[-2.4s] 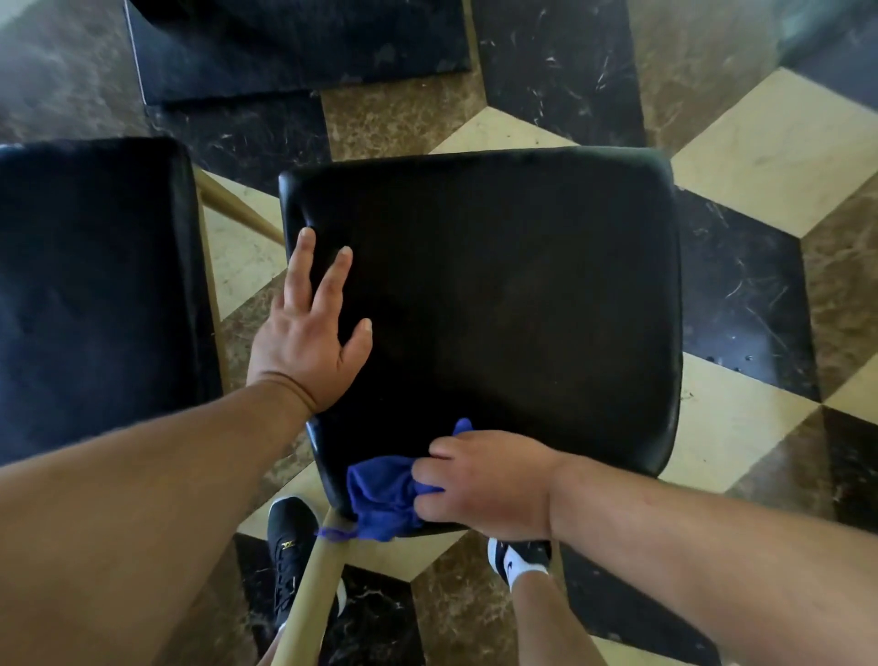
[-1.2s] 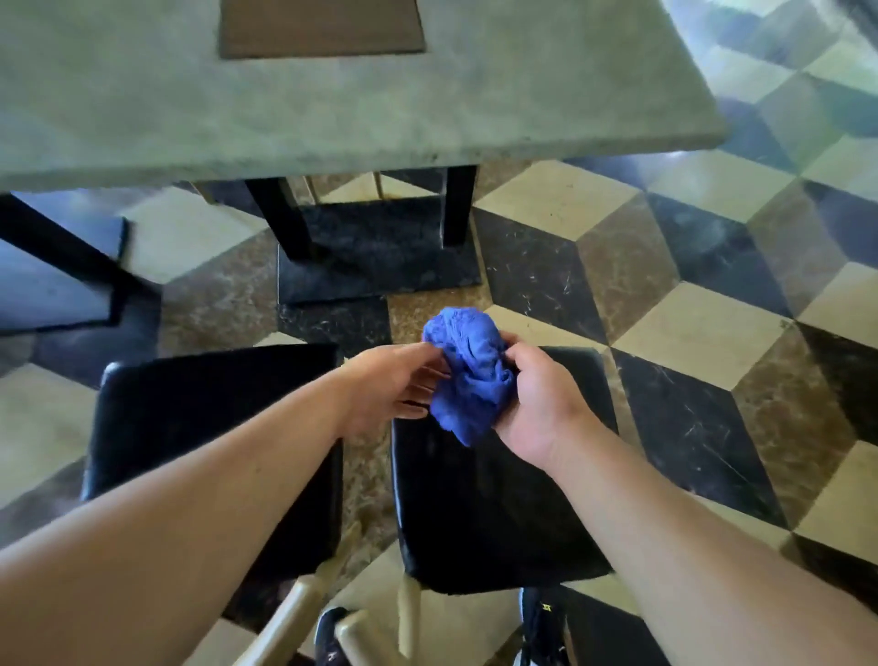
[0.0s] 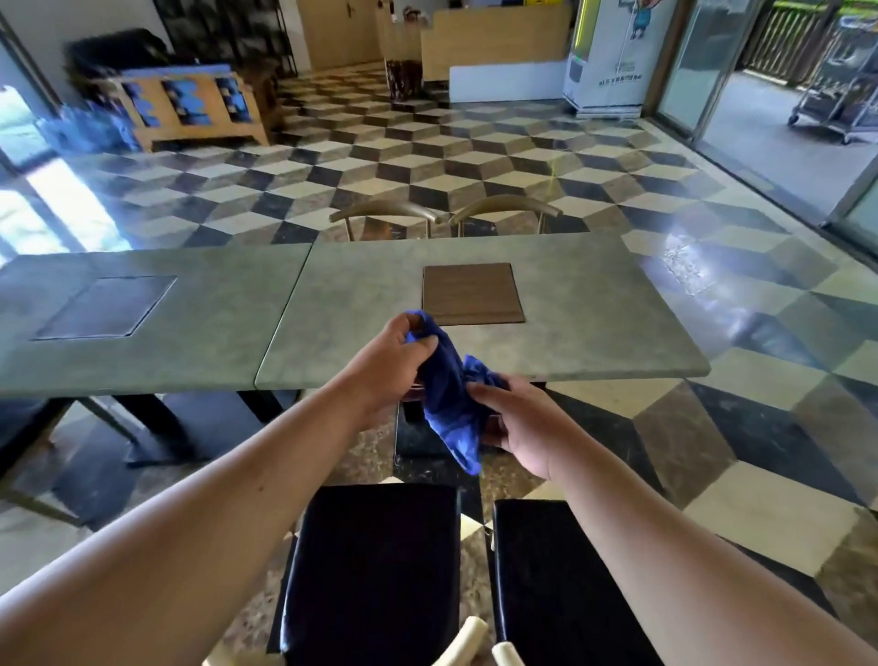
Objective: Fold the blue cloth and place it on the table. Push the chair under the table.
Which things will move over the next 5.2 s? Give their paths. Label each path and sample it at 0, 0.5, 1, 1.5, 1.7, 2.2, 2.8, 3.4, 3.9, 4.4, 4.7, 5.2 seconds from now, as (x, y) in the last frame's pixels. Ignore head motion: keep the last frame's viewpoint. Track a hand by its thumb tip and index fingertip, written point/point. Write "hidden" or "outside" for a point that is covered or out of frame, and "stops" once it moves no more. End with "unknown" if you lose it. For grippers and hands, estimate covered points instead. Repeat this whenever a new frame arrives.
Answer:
blue cloth: (451, 391) (425, 356) (321, 349) (308, 326) (316, 303) (359, 334) (403, 346) (433, 350) (438, 352) stops
left hand: (432, 336)/(437, 324) (393, 313)/(402, 301) (295, 280)/(298, 270) (276, 263)/(287, 256) (291, 248)/(298, 245) (330, 312)/(322, 282) (356, 336)/(364, 322) (401, 335)/(403, 336) (425, 383)/(424, 363) (368, 433)/(366, 394) (312, 517)/(317, 469) outside/(299, 605)
right hand: (465, 388)/(464, 384) (458, 358)/(455, 331) (346, 372)/(343, 359) (364, 331)/(369, 331) (326, 303)/(335, 318) (360, 317)/(350, 312) (420, 328)/(417, 321) (460, 339)/(459, 341) (437, 371)/(439, 366) (382, 427)/(394, 391) (343, 513)/(360, 468) outside/(351, 611)

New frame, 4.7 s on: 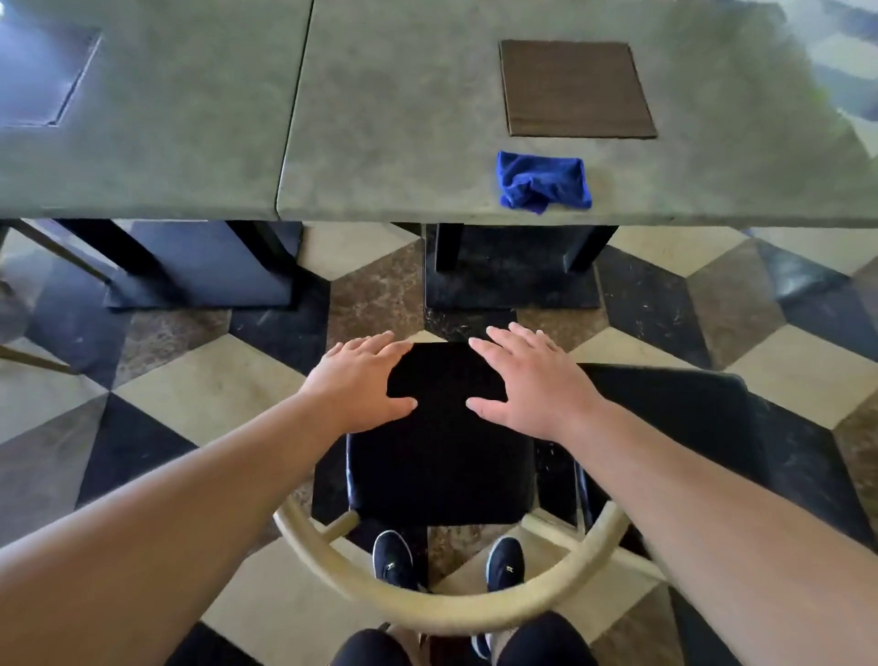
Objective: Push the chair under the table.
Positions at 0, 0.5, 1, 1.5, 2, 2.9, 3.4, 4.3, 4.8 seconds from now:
wooden chair with black seat: (439, 446) (439, 446) (440, 438) (438, 392) (436, 346) (432, 317) stops
wooden chair with black seat: (679, 433) (679, 433) (679, 433) (679, 433) (679, 433) (679, 433) (679, 433) (696, 483) (685, 452)
left hand: (418, 400)/(408, 335) (417, 568)/(401, 491) (377, 600)/(382, 581) (384, 513)/(390, 496) (380, 422)/(382, 412) (391, 386)/(391, 360) (578, 443)/(563, 361) outside/(773, 619) (740, 592)/(738, 579)
right hand: (470, 398)/(477, 337) (473, 591)/(475, 504) (507, 619)/(503, 594) (504, 524)/(505, 507) (491, 432)/(489, 415) (474, 393)/(476, 364) (608, 454)/(616, 375) outside outside/(875, 601)

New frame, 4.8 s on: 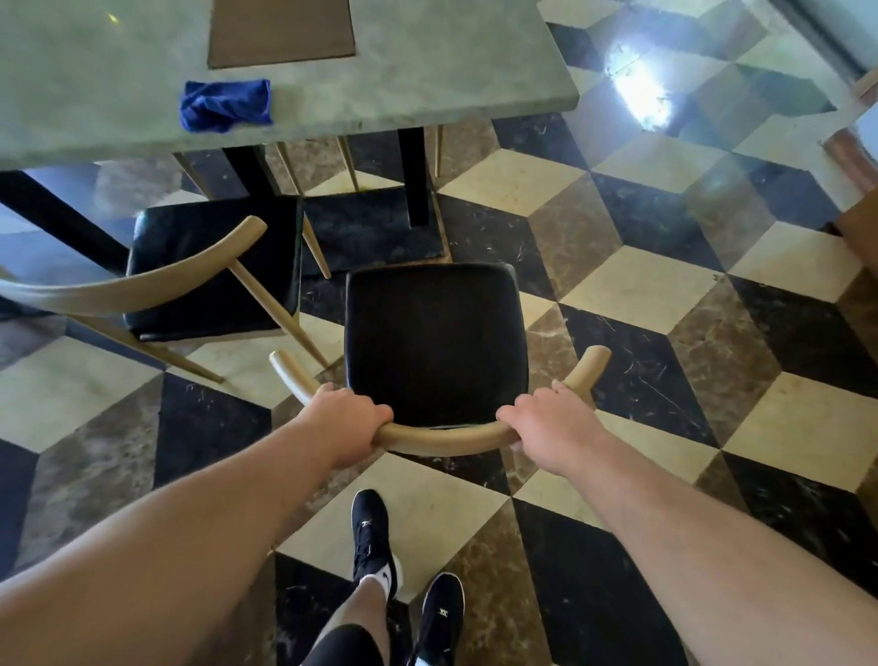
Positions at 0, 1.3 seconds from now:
wooden chair with black seat: (436, 350) (416, 255)
left hand: (372, 437)/(381, 428) (378, 268)/(380, 264)
right hand: (518, 438)/(506, 425) (494, 251)/(486, 249)

